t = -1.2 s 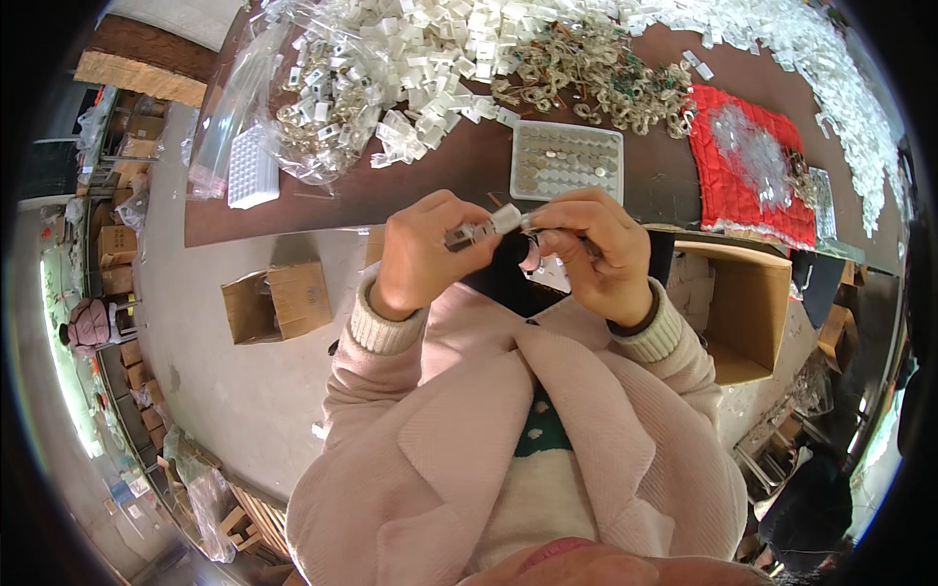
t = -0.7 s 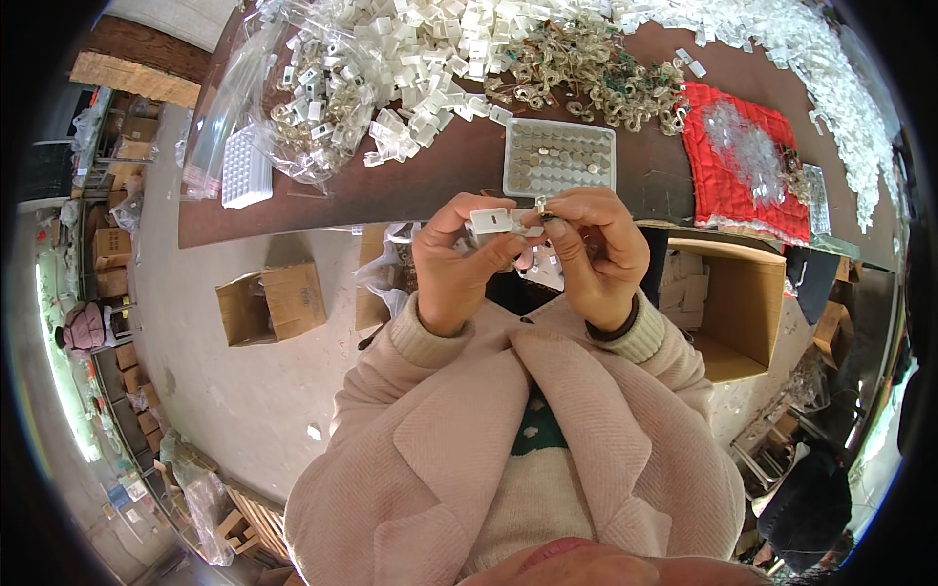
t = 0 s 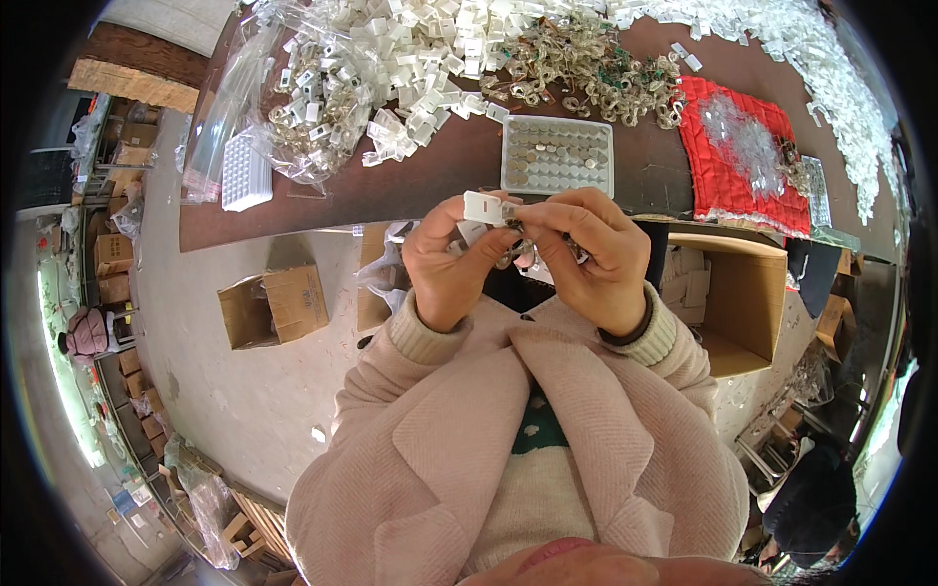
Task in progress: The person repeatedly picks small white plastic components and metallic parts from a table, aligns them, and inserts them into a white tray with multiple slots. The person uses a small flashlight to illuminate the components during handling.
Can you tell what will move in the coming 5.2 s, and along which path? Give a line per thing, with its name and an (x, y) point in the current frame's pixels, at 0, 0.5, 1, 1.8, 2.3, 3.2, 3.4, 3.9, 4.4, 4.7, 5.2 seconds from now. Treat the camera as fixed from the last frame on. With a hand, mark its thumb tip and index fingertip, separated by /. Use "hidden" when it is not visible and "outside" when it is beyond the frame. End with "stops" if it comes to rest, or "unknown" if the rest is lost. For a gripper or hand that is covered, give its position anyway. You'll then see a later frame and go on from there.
white hinged plastic battery case: (488, 209) (487, 197) (487, 197) (480, 192) (482, 191) (489, 181) (489, 190) (494, 185) (489, 187) (508, 201) (501, 216)
coiled LED light string with circuit board: (519, 245) (510, 246) (509, 253) (516, 246) (508, 246) (506, 259) (513, 249) (516, 249) (510, 265) (523, 261) (516, 269)
left hand: (506, 233)/(496, 199) (497, 232)/(480, 209) (490, 227)/(475, 206) (468, 214)/(470, 203) (469, 212)/(471, 199) (480, 210)/(482, 199) (476, 208)/(480, 199) (482, 208)/(484, 196) (474, 214)/(480, 201) (488, 216)/(503, 209) (476, 213)/(500, 206)
right hand: (537, 229)/(528, 210) (519, 236)/(509, 208) (523, 226)/(534, 208) (551, 172)/(545, 158) (528, 182)/(519, 169) (512, 225)/(494, 195) (530, 183)/(521, 160) (526, 191)/(519, 182) (507, 234)/(501, 205) (521, 189)/(512, 176) (516, 233)/(510, 215)

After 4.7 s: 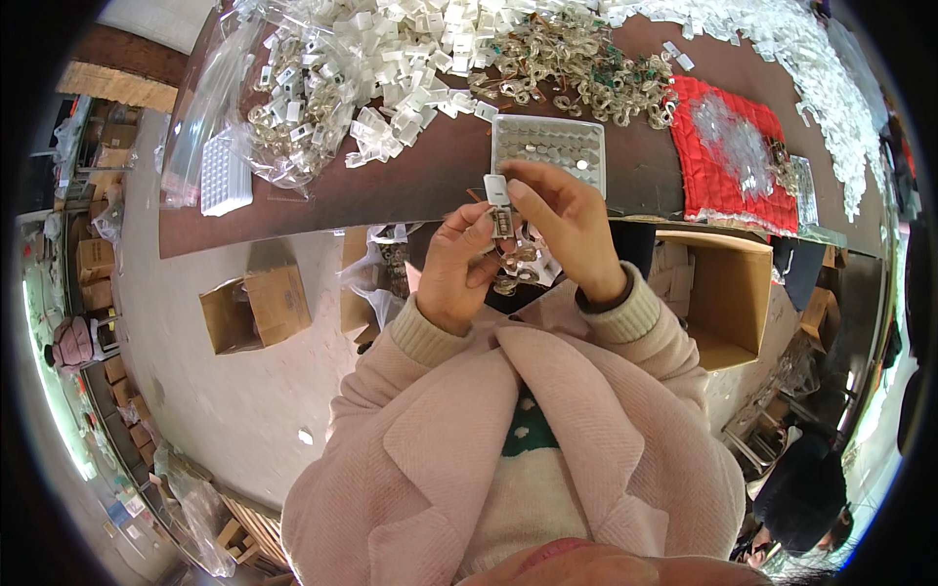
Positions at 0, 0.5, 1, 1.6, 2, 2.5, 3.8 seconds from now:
white hinged plastic battery case: (498, 204) (493, 219) (480, 214) (493, 220) (497, 219) (493, 221) (505, 226)
coiled LED light string with circuit board: (514, 265) (508, 274) (488, 268) (515, 263) (518, 262) stops
left hand: (478, 219)/(493, 211) (466, 217)/(491, 209) (456, 211)/(474, 204) (471, 216)/(486, 212) (476, 214)/(489, 212) (471, 219)/(484, 212) (493, 253)/(504, 224)
right hand: (513, 192)/(503, 178) (508, 237)/(503, 220) (514, 249)/(505, 217) (706, 157)/(704, 142) (719, 190)/(723, 174) (709, 178)/(709, 168) (707, 174)/(708, 169)

